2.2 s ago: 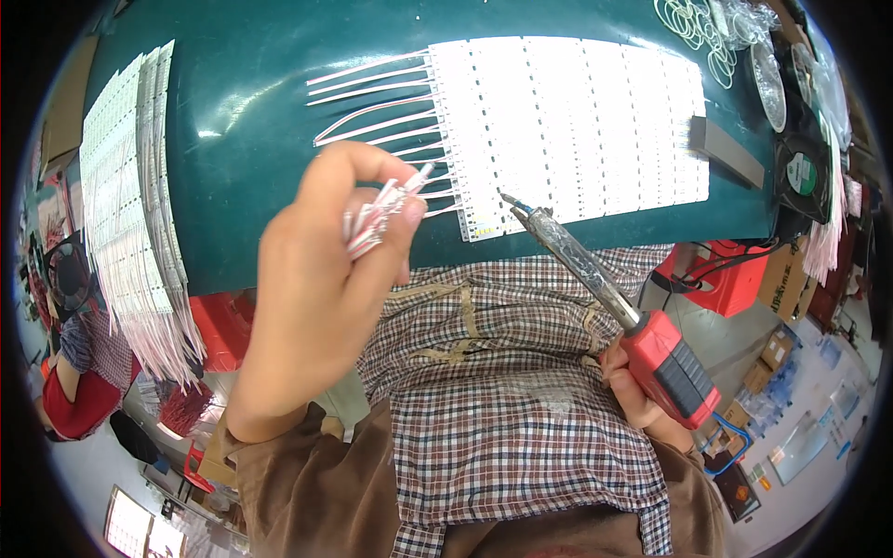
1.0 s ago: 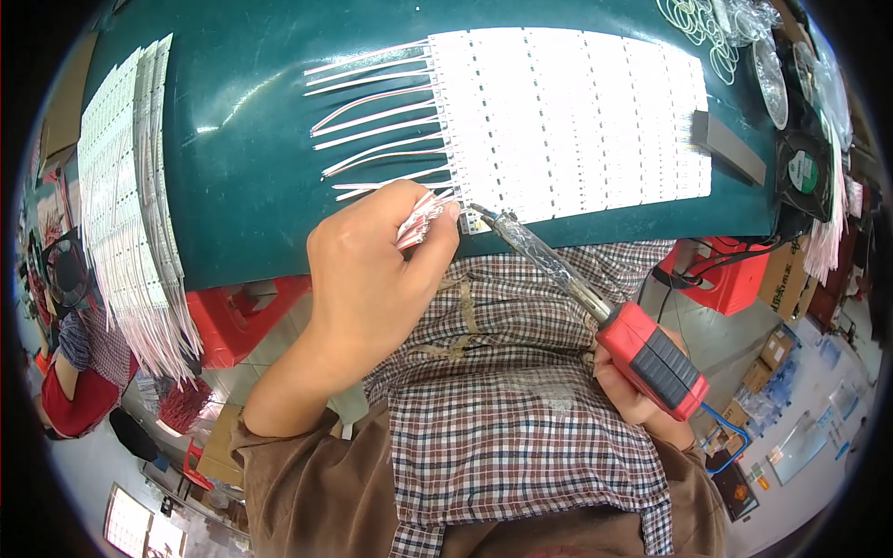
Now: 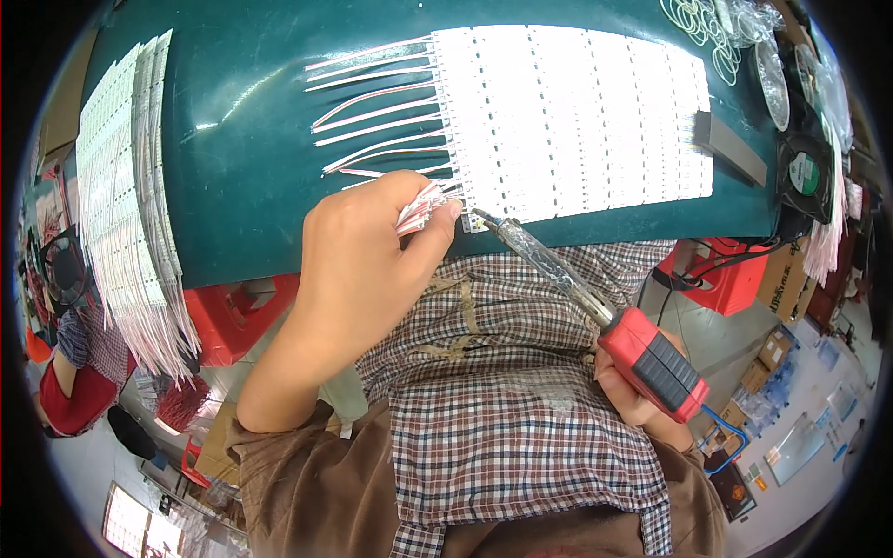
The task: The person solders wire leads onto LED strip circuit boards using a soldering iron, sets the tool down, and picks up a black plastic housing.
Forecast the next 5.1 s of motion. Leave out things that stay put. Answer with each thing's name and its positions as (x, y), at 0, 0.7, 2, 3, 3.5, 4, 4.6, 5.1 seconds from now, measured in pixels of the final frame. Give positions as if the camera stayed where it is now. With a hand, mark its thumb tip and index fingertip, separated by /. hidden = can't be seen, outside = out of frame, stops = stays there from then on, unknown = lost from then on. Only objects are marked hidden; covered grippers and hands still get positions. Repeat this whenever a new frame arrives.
red soldering gun: (624, 335) (635, 335) (618, 328) (619, 334) (797, 351) (848, 385) (740, 248) (714, 248)
bundle of pink and white wire leads: (423, 206) (433, 212) (428, 213) (429, 209) (431, 207) (215, 173) (462, 33) (478, 24)
left hand: (448, 206)/(425, 212) (444, 207)/(423, 210) (453, 213)/(429, 221) (450, 217)/(431, 218) (451, 205)/(435, 211) (234, 119)/(261, 98) (495, 58)/(473, 58) (507, 34)/(484, 48)
right hand: (592, 371)/(601, 351) (592, 379)/(601, 360) (591, 371)/(600, 356) (591, 370)/(602, 347) (779, 335)/(790, 316) unknown

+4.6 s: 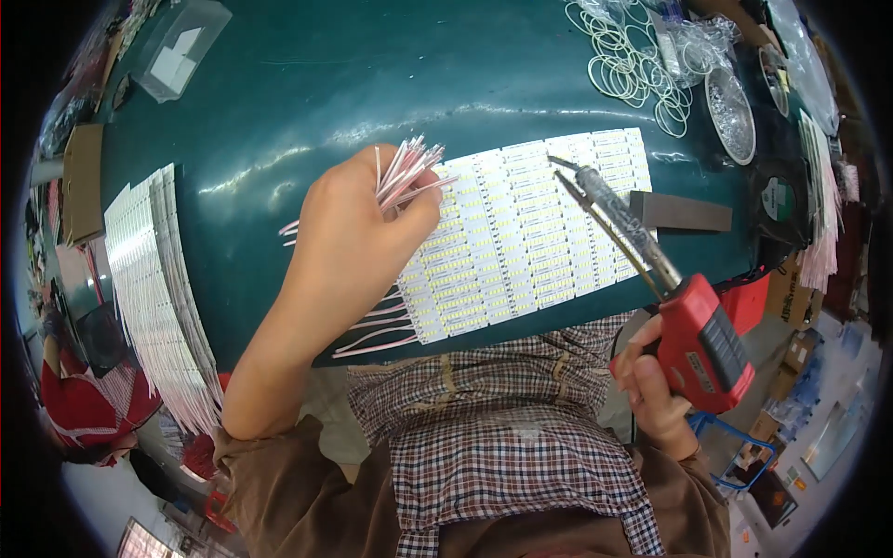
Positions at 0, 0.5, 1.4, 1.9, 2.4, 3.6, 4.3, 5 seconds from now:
red soldering gun: (679, 307) (659, 308) (634, 304) (622, 304) stops
bundle of pink and white wire leads: (405, 174) (413, 168) (421, 167) (435, 174) (439, 171) (447, 164) (447, 160) (451, 158)
left hand: (431, 193)/(417, 192) (434, 176)/(422, 186) (433, 189)/(419, 188) (443, 190)/(421, 187) (445, 182)/(427, 173) (453, 178)/(430, 183) (455, 176)/(429, 175) (454, 179)/(424, 187)
right hand: (632, 357)/(635, 333) (607, 366)/(615, 354) (586, 365)/(588, 342) (577, 366)/(582, 343) stops

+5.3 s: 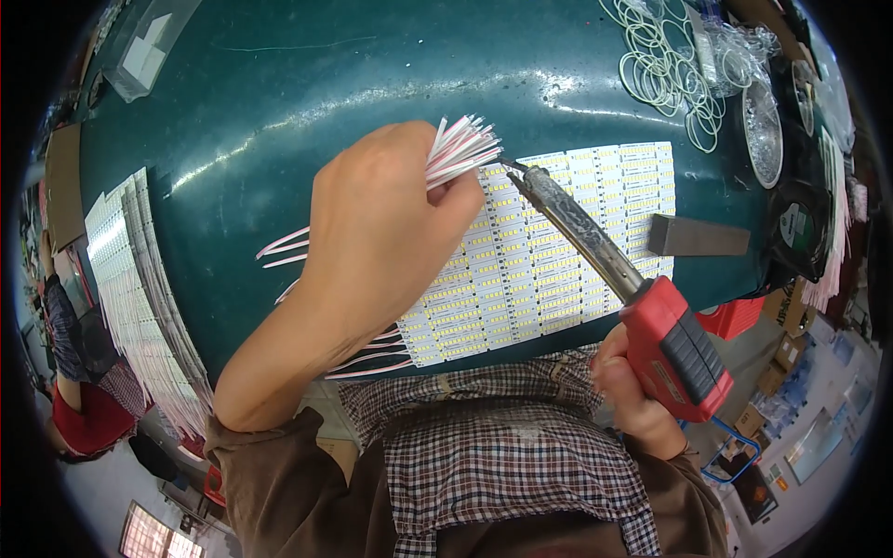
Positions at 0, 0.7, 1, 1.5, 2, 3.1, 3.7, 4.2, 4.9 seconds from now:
red soldering gun: (650, 306) (658, 314) (635, 312) (623, 308) (629, 315) (645, 318) (651, 320) (641, 324) (616, 318)
bundle of pink and white wire leads: (458, 151) (402, 147) (438, 167) (443, 169) (446, 166) (446, 161) (384, 144) (429, 171) (443, 177)
left hand: (459, 178)/(425, 185) (422, 153)/(410, 157) (459, 185)/(423, 194) (455, 186)/(422, 202) (461, 183)/(425, 196) (462, 186)/(428, 192) (417, 162)/(409, 139) (459, 195)/(438, 195) (459, 198)/(430, 204)

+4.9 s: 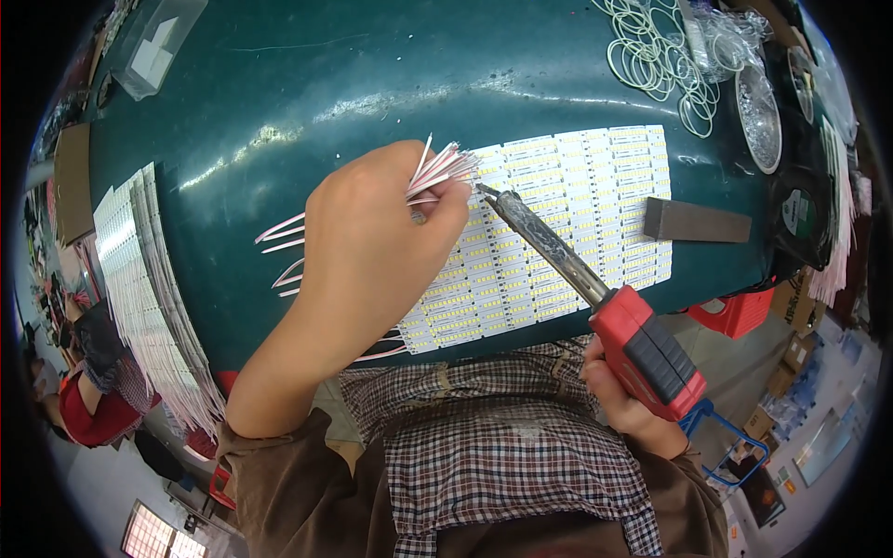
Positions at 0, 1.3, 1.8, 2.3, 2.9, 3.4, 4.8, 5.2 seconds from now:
red soldering gun: (618, 312) (645, 320) (645, 324) (629, 328) (610, 323) (617, 328) (639, 338) (622, 337)
bundle of pink and white wire leads: (438, 170) (417, 151) (418, 184) (428, 187) (441, 182) (443, 179) (431, 198) (440, 197)
left hand: (454, 190)/(426, 197) (428, 165)/(409, 173) (447, 194)/(433, 203) (452, 208)/(429, 212) (454, 203)/(422, 210) (455, 204)/(423, 212) (459, 211)/(435, 207) (462, 210)/(430, 217)
right hand: (576, 372)/(582, 347) (588, 376)/(592, 354) (592, 378)/(598, 358) (583, 379)/(590, 359) (574, 372)/(581, 352) (576, 376)/(582, 355) (587, 385)/(593, 363) (579, 384)/(590, 357)

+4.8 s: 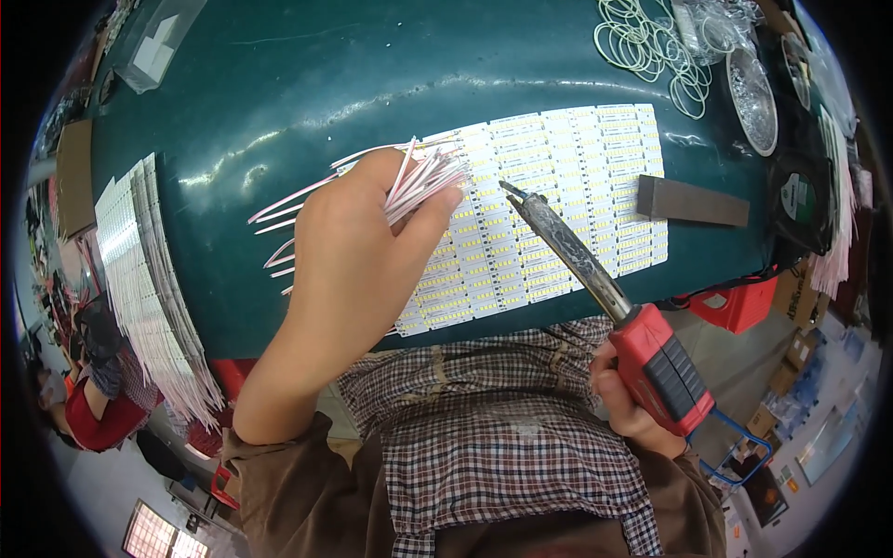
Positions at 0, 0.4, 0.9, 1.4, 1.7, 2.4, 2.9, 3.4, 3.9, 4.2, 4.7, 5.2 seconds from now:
red soldering gun: (638, 329) (620, 328) (606, 321) (615, 327) (608, 325) (631, 327) (633, 329) (626, 332) (617, 330) (612, 327) (607, 324) (617, 330)
bundle of pink and white wire leads: (421, 184) (431, 184) (438, 184) (435, 191) (440, 190) (407, 165) (420, 204) (427, 196) (429, 201) (432, 205) stops
left hand: (450, 196)/(426, 194) (452, 196)/(421, 204) (452, 196)/(420, 200) (454, 209)/(418, 214) (453, 206)/(418, 208) (422, 179)/(403, 187) (449, 215)/(430, 211) (451, 210)/(428, 208) (454, 213)/(432, 201) (444, 209)/(429, 200) (445, 212)/(430, 204) (449, 222)/(432, 207)

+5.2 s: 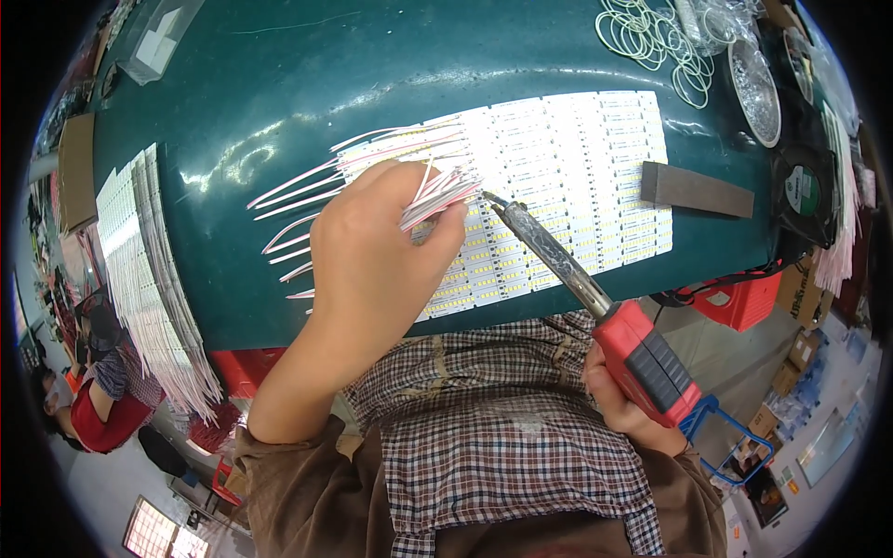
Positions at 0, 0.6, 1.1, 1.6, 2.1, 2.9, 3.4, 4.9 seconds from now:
red soldering gun: (621, 325) (629, 325) (613, 325) (625, 324) (605, 308) (728, 257) (777, 226) (760, 221)
bundle of pink and white wire leads: (438, 197) (440, 198) (438, 196) (433, 197) (325, 152) (347, 182) (338, 190) (125, 117)
left hand: (450, 212)/(433, 196) (449, 211)/(430, 202) (452, 212)/(436, 197) (449, 213)/(426, 208) (336, 159)/(340, 155) (384, 180)/(372, 191) (370, 186)/(363, 196) (183, 65)/(145, 160)
right hand: (576, 375)/(582, 357) (576, 375)/(584, 354) (572, 373)/(581, 353) (580, 369)/(589, 349) (583, 353)/(599, 330) (666, 313)/(683, 263) (786, 249)/(761, 214) outside/(772, 4)

